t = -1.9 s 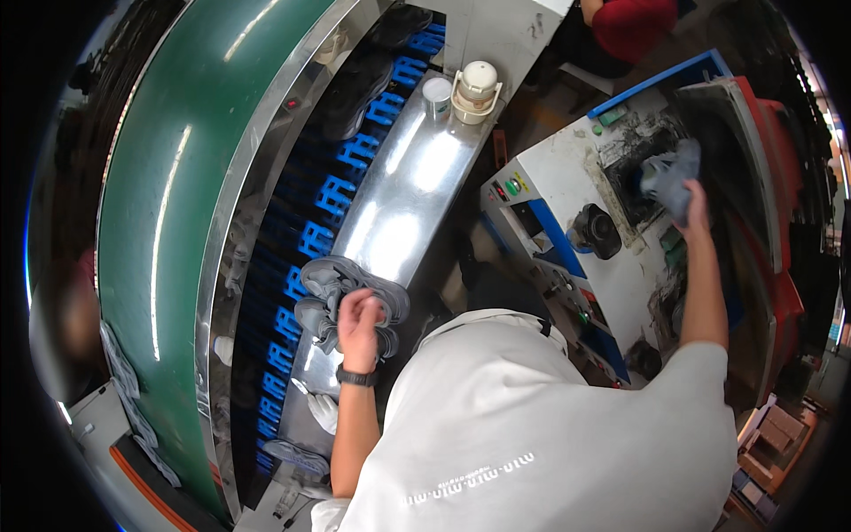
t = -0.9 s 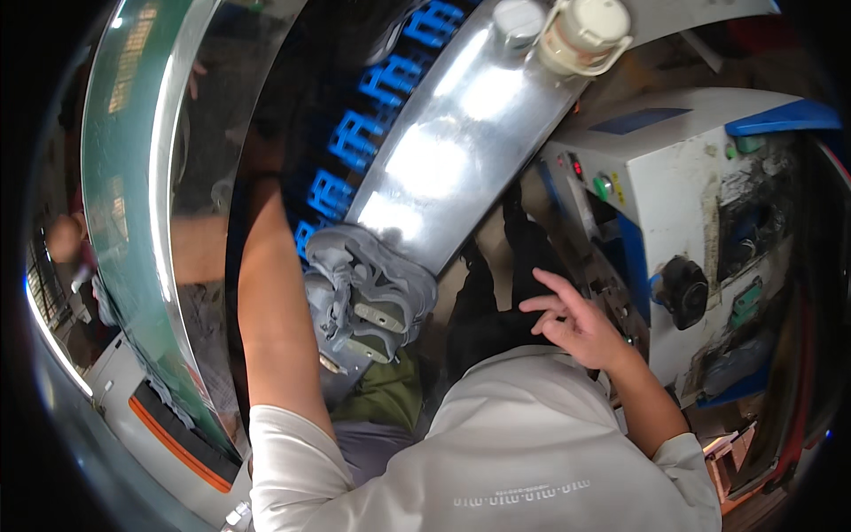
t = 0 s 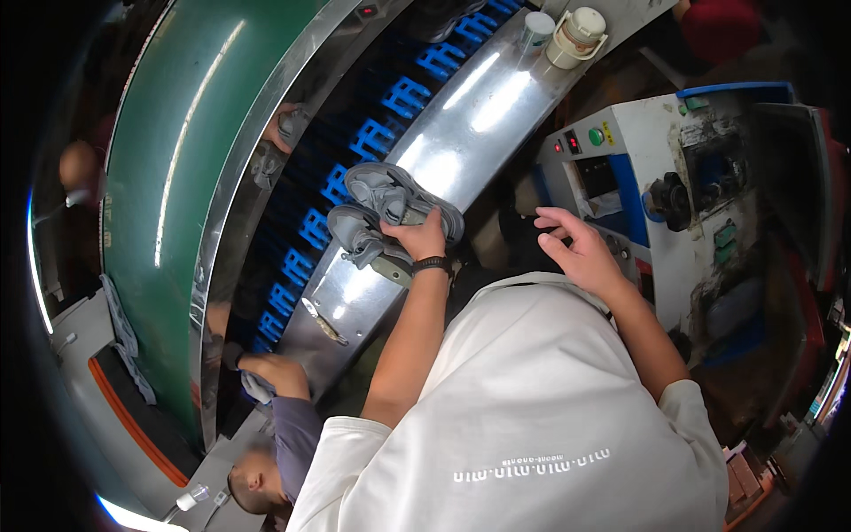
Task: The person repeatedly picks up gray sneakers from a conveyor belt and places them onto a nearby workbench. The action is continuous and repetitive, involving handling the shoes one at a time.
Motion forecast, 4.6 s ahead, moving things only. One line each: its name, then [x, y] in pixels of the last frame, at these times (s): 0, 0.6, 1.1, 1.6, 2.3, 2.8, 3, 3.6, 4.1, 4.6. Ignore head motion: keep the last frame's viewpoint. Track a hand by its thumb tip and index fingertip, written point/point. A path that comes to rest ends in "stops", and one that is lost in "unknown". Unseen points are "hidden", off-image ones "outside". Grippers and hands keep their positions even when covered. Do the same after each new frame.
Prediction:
gray sneaker: [403, 199] [529, 170] [728, 194] [733, 157] [718, 182] hidden hidden hidden hidden hidden
gray sneaker: [731, 314] [731, 314] [731, 314] [731, 314] [731, 314] [731, 314] [746, 305] [728, 325] [480, 165] [379, 73]
left hand: [435, 206]/[380, 217] [492, 210]/[487, 163] [456, 189]/[448, 169] [458, 243]/[449, 228] [419, 291]/[409, 273] [461, 284]/[456, 268] [438, 286]/[432, 275] [548, 294]/[531, 270] [453, 176]/[441, 168] [365, 99]/[343, 74]
right hand: [542, 241]/[541, 210] [573, 197]/[561, 161] [746, 183]/[748, 188] [711, 136]/[739, 131] [553, 176]/[549, 171] [702, 272]/[713, 262] [723, 298]/[745, 310] [730, 379]/[748, 322] [611, 303]/[618, 241] [615, 282]/[621, 256]

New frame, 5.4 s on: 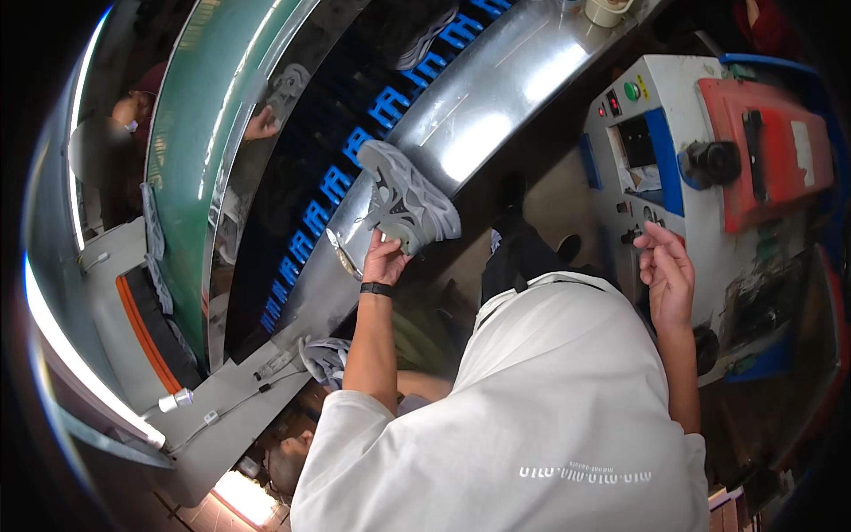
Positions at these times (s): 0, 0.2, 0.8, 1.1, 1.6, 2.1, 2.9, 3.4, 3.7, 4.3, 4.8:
gray sneaker: [408, 199] [463, 198] [729, 306] [760, 335] [765, 310] [765, 310] hidden hidden hidden hidden hidden
gray sneaker: hidden hidden hidden hidden hidden hidden hidden [292, 199] [306, 205] [539, 148] [528, 125]
left hand: [399, 239]/[390, 217] [442, 243]/[437, 216] [569, 275]/[581, 221] [496, 260]/[499, 231] [528, 248]/[531, 231] [514, 270]/[510, 255] [330, 198]/[325, 201] [295, 190]/[299, 195] [298, 213]/[303, 208] [418, 199]/[407, 191] [471, 133]/[467, 131]
right hand: [658, 249]/[647, 223] [630, 254]/[622, 222] [725, 391]/[749, 312] [768, 347]/[777, 346] [738, 357]/[746, 350] [636, 342]/[631, 336] [597, 258]/[586, 257] [576, 261]/[568, 256] [568, 235]/[559, 229] [666, 135]/[596, 125] [678, 154]/[695, 126]

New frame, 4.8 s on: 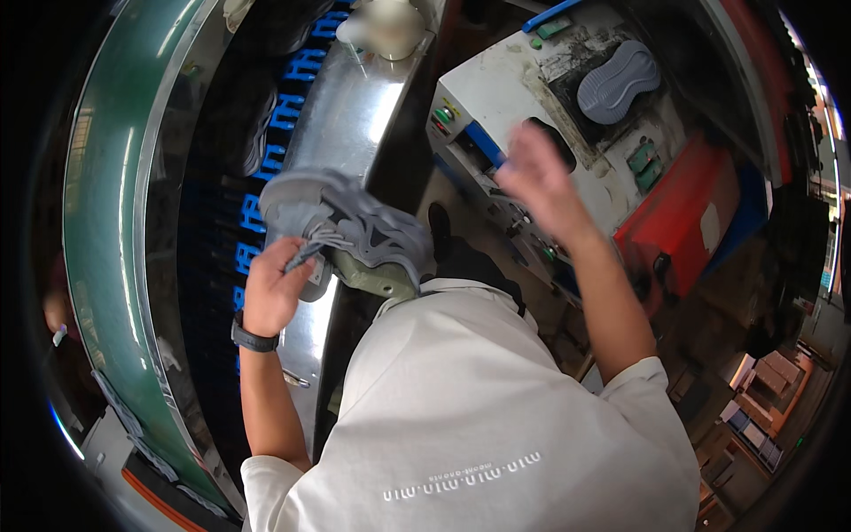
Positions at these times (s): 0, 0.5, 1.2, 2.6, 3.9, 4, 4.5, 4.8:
gray sneaker: [618, 81] [625, 83] [362, 184] [261, 121] stops
gray sneaker: [348, 233] [331, 270] [264, 280] [308, 259] [637, 105] [633, 102] [613, 83] [613, 83]
left hand: [308, 266]/[306, 263] [317, 289]/[315, 299] [283, 232]/[312, 221] [316, 284]/[286, 244] [342, 287]/[336, 263] [339, 294]/[333, 272] [349, 303]/[344, 288] [337, 325]/[331, 312]
right hand: [500, 175]/[513, 128] [593, 72]/[644, 80] [391, 202]/[369, 155] [441, 256]/[435, 243] [637, 89]/[658, 87] [628, 83]/[655, 84] [526, 82]/[544, 61] [432, 121]/[425, 125]

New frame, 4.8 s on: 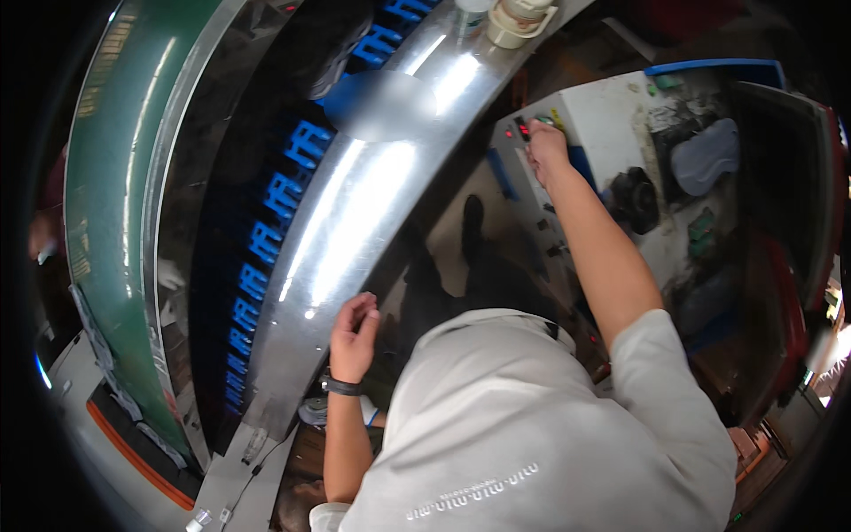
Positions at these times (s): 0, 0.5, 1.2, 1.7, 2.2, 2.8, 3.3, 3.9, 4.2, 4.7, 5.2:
gray sneaker: [705, 303] [705, 303] [705, 303] [705, 303] [705, 303] [705, 303] [705, 303] [709, 298] [696, 324] [373, 147] [276, 119]
gray sneaker: hidden hidden [158, 201] [164, 200] [201, 242] [266, 276] [337, 276] [337, 284] stops
left hand: [374, 312]/[368, 295] [260, 249]/[242, 245] [185, 187]/[167, 195] [189, 221]/[171, 216] [212, 260]/[189, 269] [250, 285]/[241, 278] [335, 293]/[301, 268] [391, 315]/[360, 290] [510, 322]/[511, 286] [359, 160]/[347, 143] [271, 145]/[243, 142]
right hand: [526, 121]/[515, 122] [421, 185]/[416, 157] [391, 169]/[381, 139] [395, 166]/[383, 137] [390, 167]/[380, 139] [428, 215]/[427, 179] [652, 322]/[675, 317] [714, 315]/[722, 306] [678, 385]/[687, 353] [572, 325]/[606, 264] [602, 313]/[617, 282]

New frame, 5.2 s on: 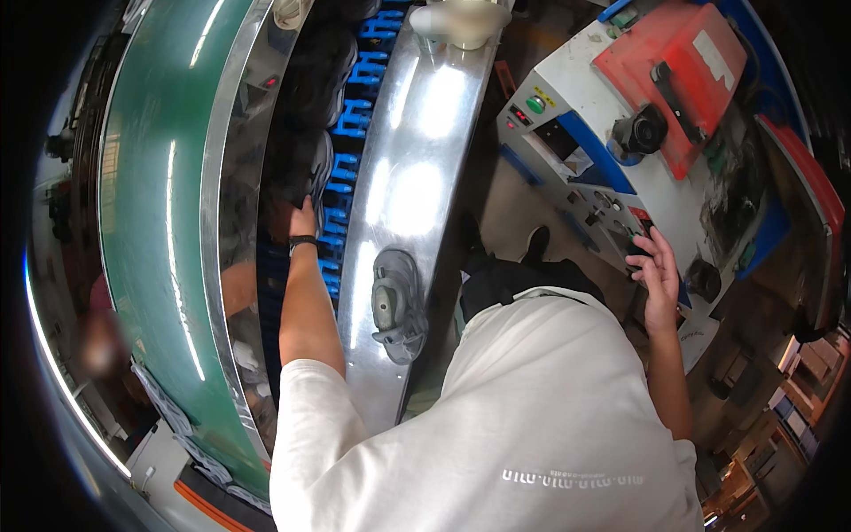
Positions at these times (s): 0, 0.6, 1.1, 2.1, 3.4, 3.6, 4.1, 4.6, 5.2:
gray sneaker: [399, 305] [402, 300] [646, 312] [761, 239] hidden hidden hidden hidden hidden
left hand: [308, 197]/[281, 200] [393, 282]/[358, 268] [587, 319]/[586, 319] [688, 272]/[712, 258] [469, 330]/[451, 314] [429, 322]/[406, 312] [308, 331]/[313, 334] [290, 354]/[292, 350] [330, 366]/[332, 355]
right hand: [647, 261]/[653, 228] [621, 262]/[619, 237] [664, 287]/[627, 283] [769, 245]/[773, 229] [633, 298]/[627, 291] [628, 297]/[624, 286] [654, 301]/[652, 293] [617, 284]/[613, 274] [601, 227]/[592, 217]

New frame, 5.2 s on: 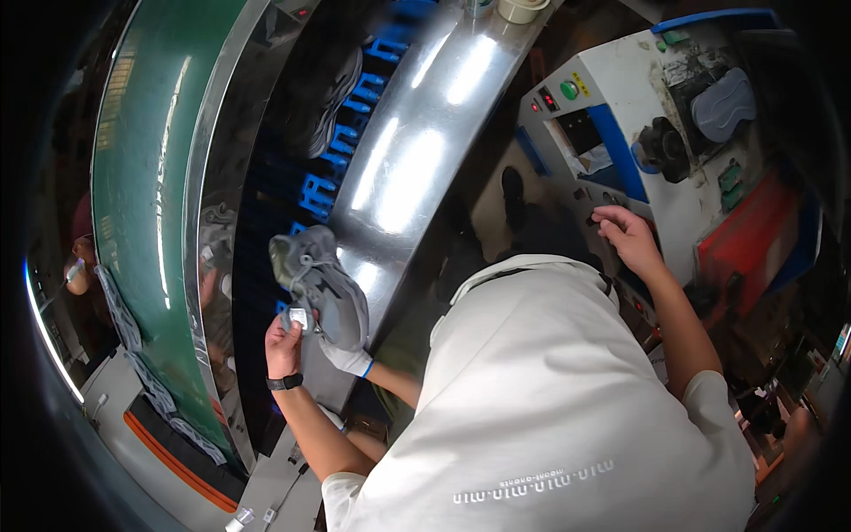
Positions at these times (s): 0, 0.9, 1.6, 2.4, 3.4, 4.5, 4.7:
gray sneaker: [723, 105] [734, 113] [321, 205] [331, 102] stops
gray sneaker: [320, 285] [395, 248] [395, 248] [395, 248] [502, 238] [724, 100] [720, 94]
left hand: [297, 322]/[301, 310] [342, 269]/[332, 260] [294, 222]/[306, 209] [345, 231]/[304, 192] [455, 269]/[457, 204] [452, 221]/[413, 191] [456, 238]/[418, 210]
right hand: [603, 224]/[594, 212] [756, 107]/[749, 110] [483, 252]/[459, 196] [532, 210]/[510, 198] [596, 191]/[544, 211] [697, 89]/[732, 92] [685, 79]/[709, 68]

